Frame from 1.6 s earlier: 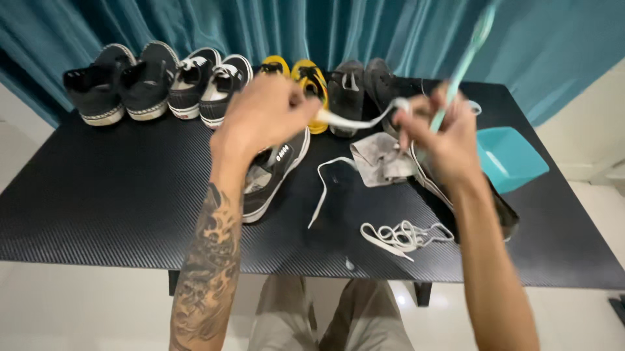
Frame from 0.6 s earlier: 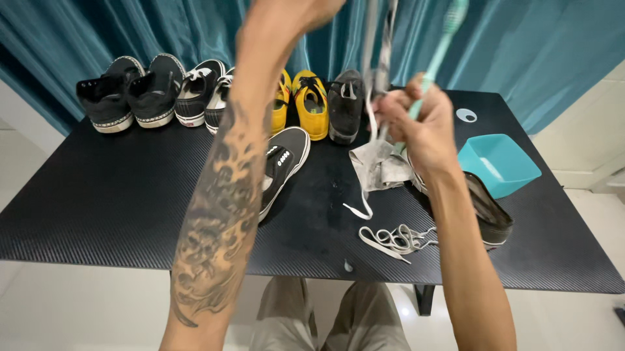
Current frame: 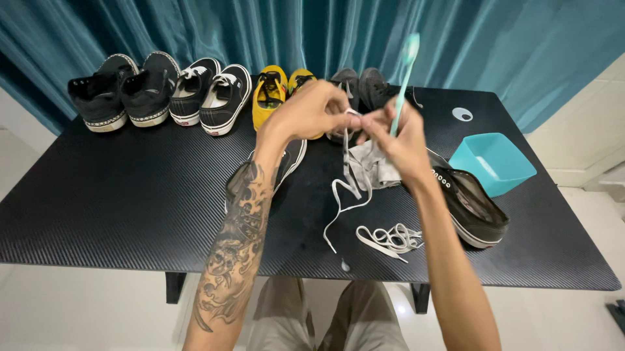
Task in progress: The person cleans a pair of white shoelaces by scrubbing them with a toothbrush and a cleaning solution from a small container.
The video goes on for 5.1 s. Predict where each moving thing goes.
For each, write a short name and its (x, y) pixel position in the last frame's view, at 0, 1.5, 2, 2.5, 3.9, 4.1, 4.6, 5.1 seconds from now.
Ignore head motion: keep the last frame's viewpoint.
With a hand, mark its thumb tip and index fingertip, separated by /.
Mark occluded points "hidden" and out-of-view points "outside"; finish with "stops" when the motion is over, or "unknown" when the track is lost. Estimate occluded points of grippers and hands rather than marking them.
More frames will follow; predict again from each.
mint green toothbrush: (401, 98) (370, 145) (404, 137) (424, 140) (387, 139) (411, 143) (381, 125) (374, 152)
white shoelace: (348, 151) (373, 79) (371, 83) (367, 100) (355, 147) (366, 146) (358, 171) (349, 174)
right hand: (360, 127)/(388, 121) (346, 149)/(342, 144) (352, 145)/(384, 147) (386, 152)/(410, 146) (352, 169)/(373, 160) (384, 153)/(397, 153) (358, 150)/(374, 148) (354, 171)/(366, 165)

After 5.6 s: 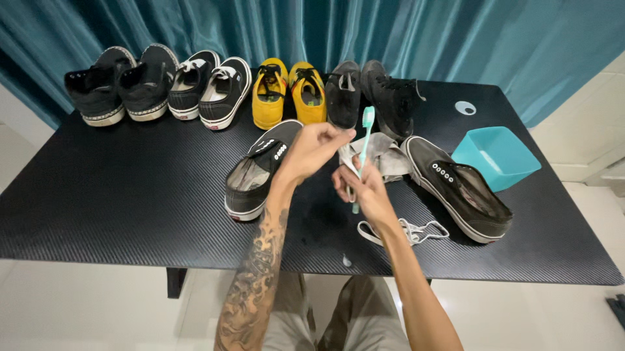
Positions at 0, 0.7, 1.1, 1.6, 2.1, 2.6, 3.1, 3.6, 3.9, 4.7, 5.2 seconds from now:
mint green toothbrush: (362, 159) (529, 145) (533, 151) (537, 158) (379, 194) (368, 186) (369, 185) (369, 195) (371, 199) (373, 196) (370, 185)
white shoelace: (350, 166) (341, 191) (339, 190) (341, 191) (345, 196) (341, 194) (342, 194) (342, 196) (341, 194) (344, 187) (344, 187)
left hand: (354, 132)/(349, 139) (348, 177)/(333, 174) (347, 188)/(340, 162) (351, 200)/(346, 166) (350, 218)/(342, 175) (348, 220)/(345, 175) (349, 220)/(344, 177) (347, 223)/(340, 184) (347, 223)/(340, 184) (349, 214)/(342, 176) (349, 213)/(343, 176)
right hand: (339, 163)/(346, 167) (538, 158)/(529, 161) (527, 156)/(529, 151) (541, 164)/(546, 161) (391, 201)/(384, 193) (374, 192)/(367, 186) (373, 190)/(370, 188) (376, 198)/(374, 198) (378, 200)/(375, 200) (379, 197)/(380, 195) (377, 190)/(377, 190)

